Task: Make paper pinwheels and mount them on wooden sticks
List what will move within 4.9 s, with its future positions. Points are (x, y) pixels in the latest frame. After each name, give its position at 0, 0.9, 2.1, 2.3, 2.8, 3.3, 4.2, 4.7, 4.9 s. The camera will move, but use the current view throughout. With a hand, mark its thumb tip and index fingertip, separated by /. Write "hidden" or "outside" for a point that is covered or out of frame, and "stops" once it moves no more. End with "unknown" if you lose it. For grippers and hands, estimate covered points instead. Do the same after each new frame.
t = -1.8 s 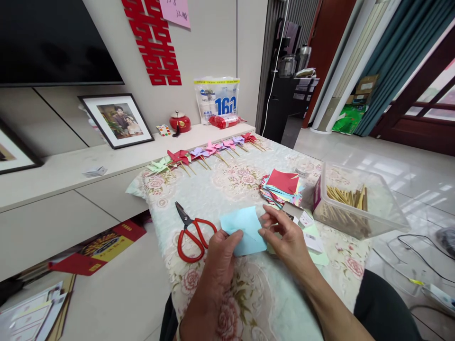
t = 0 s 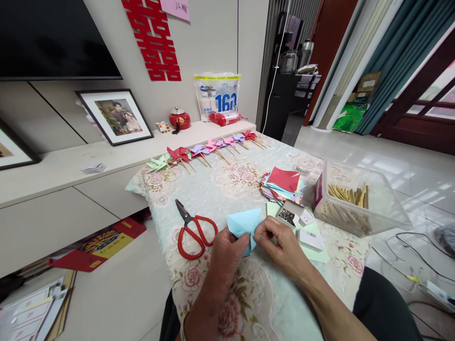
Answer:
light blue paper pinwheel: (245, 227) (246, 233) (248, 231) (251, 234) (255, 245) (259, 241) (264, 228) (251, 229) (248, 229)
left hand: (253, 234)/(251, 235) (256, 237)/(254, 235) (256, 238)/(253, 240) (253, 240)/(252, 242) (245, 253)/(242, 253) (252, 247)/(251, 250) (270, 232)/(262, 224) (252, 227)/(251, 222) (247, 228)/(246, 228)
right hand: (256, 233)/(260, 243) (258, 236)/(262, 244) (258, 237)/(262, 245) (267, 224)/(265, 215) (257, 248)/(251, 211) (261, 244)/(254, 207) (264, 230)/(268, 199) (265, 225)/(265, 204) (265, 227)/(260, 220)

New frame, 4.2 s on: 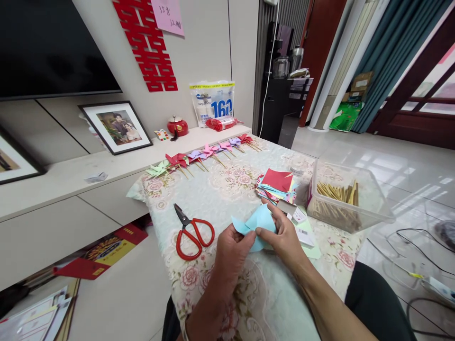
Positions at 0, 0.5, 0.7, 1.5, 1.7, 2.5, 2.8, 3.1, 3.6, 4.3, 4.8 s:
light blue paper pinwheel: (256, 227) (244, 228) (241, 229) (237, 231) (237, 233) (237, 236) (239, 237) stops
left hand: (260, 231)/(255, 224) (244, 227)/(244, 222) (239, 227)/(239, 228) (237, 230)/(227, 237) (236, 231)/(231, 236) (244, 237)/(240, 237) (245, 240)/(241, 239) (246, 239)/(243, 240) (246, 239)/(242, 240) (248, 239)/(241, 240) (248, 238)/(245, 237)
right hand: (256, 229)/(261, 199) (256, 224)/(257, 204) (256, 226)/(252, 220) (251, 234)/(243, 230) (251, 237)/(241, 237) (249, 242)/(253, 249) (252, 240)/(255, 247) (253, 240)/(256, 245) (255, 240)/(256, 245) stops

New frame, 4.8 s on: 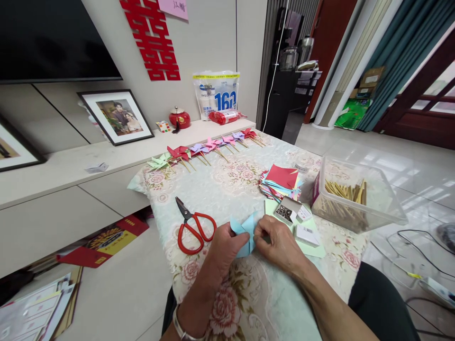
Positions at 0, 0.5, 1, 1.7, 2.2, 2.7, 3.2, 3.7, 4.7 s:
light blue paper pinwheel: (245, 234) (245, 234) (245, 234) (247, 235) (250, 244) (253, 241) (256, 237) (257, 229) (240, 230)
left hand: (252, 235)/(248, 234) (251, 235)/(248, 234) (249, 235)/(247, 235) (247, 236)/(245, 237) (245, 249)/(244, 248) (247, 245)/(249, 247) (253, 236)/(250, 233) (265, 235)/(258, 230) (240, 228)/(235, 229)
right hand: (261, 236)/(259, 241) (260, 237)/(260, 241) (258, 237)/(260, 242) (261, 223)/(260, 222) (253, 242)/(247, 211) (259, 245)/(247, 210) (259, 239)/(252, 205) (260, 230)/(259, 200) (257, 231)/(252, 214)

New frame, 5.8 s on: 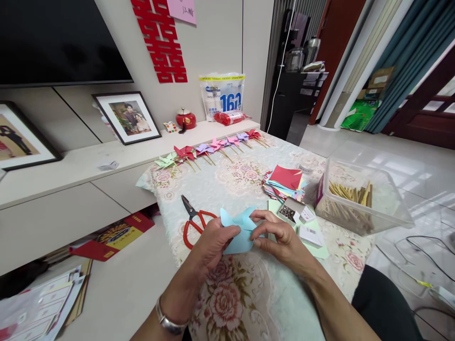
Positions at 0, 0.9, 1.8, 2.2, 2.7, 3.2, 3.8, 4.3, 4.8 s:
light blue paper pinwheel: (240, 230) (247, 236) (248, 240) (248, 241) (248, 236) (248, 208) (249, 208) (254, 213) (253, 213)
left hand: (245, 230)/(241, 229) (252, 237)/(247, 238) (255, 240)/(248, 241) (257, 241)/(251, 241) (254, 236)/(249, 238) (251, 208)/(250, 211) (251, 209)/(249, 212) (254, 214)/(248, 219) (254, 213)/(252, 216)
right hand: (253, 241)/(251, 243) (256, 237)/(260, 242) (260, 241)/(264, 244) (258, 240)/(263, 243) (254, 237)/(260, 242) (291, 208)/(287, 210) (290, 209)/(288, 212) (288, 210)/(287, 214) (294, 208)/(288, 212)

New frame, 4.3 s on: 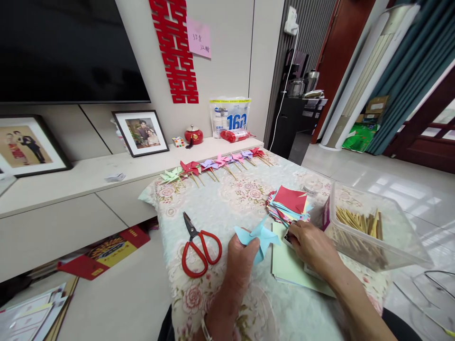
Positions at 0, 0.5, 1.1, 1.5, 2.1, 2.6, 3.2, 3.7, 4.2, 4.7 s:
light blue paper pinwheel: (258, 238) (257, 238) (258, 239) (257, 242) (257, 241) (254, 240) (254, 240) (250, 236) (245, 235) (245, 235)
left hand: (259, 240)/(252, 244) (259, 238)/(256, 241) (259, 239)/(256, 243) (261, 245)/(257, 248) (262, 244)/(258, 248) (258, 242)/(256, 245) (257, 243)/(255, 247) (251, 237)/(249, 243) (248, 236)/(245, 245) (247, 236)/(243, 244)
right hand: (294, 235)/(293, 240) (299, 234)/(294, 238) (295, 229)/(295, 237) (268, 246)/(273, 253) (266, 245)/(268, 245) (269, 247)/(266, 251) (269, 249)/(266, 255) (274, 245)/(268, 249) (264, 257)/(263, 264) (263, 273)/(259, 277)

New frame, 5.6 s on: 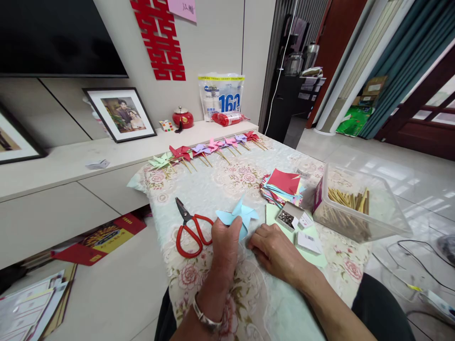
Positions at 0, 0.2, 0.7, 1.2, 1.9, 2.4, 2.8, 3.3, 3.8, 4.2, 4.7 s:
light blue paper pinwheel: (239, 217) (238, 217) (238, 217) (238, 217) (241, 219) (251, 221) (255, 223) (254, 224) (254, 224) (255, 225) (258, 226)
small metal thumbtack: hidden (254, 249) hidden hidden (251, 240) hidden hidden hidden hidden hidden hidden
left hand: (241, 218)/(237, 225) (240, 217)/(238, 224) (241, 218)/(238, 224) (241, 217)/(238, 224) (244, 219)/(239, 225) (253, 222)/(249, 227) (260, 227)/(253, 232) (260, 228)/(255, 231) (258, 229)/(257, 229) stops
right hand: (259, 249)/(249, 251) (257, 239)/(254, 245) (257, 247)/(256, 253) (255, 248)/(256, 254) (252, 241)/(257, 248) (265, 225)/(262, 232) (262, 226)/(261, 232) (264, 225)/(262, 231) (264, 225)/(263, 232) (263, 226)/(264, 226) (263, 227)/(266, 200)

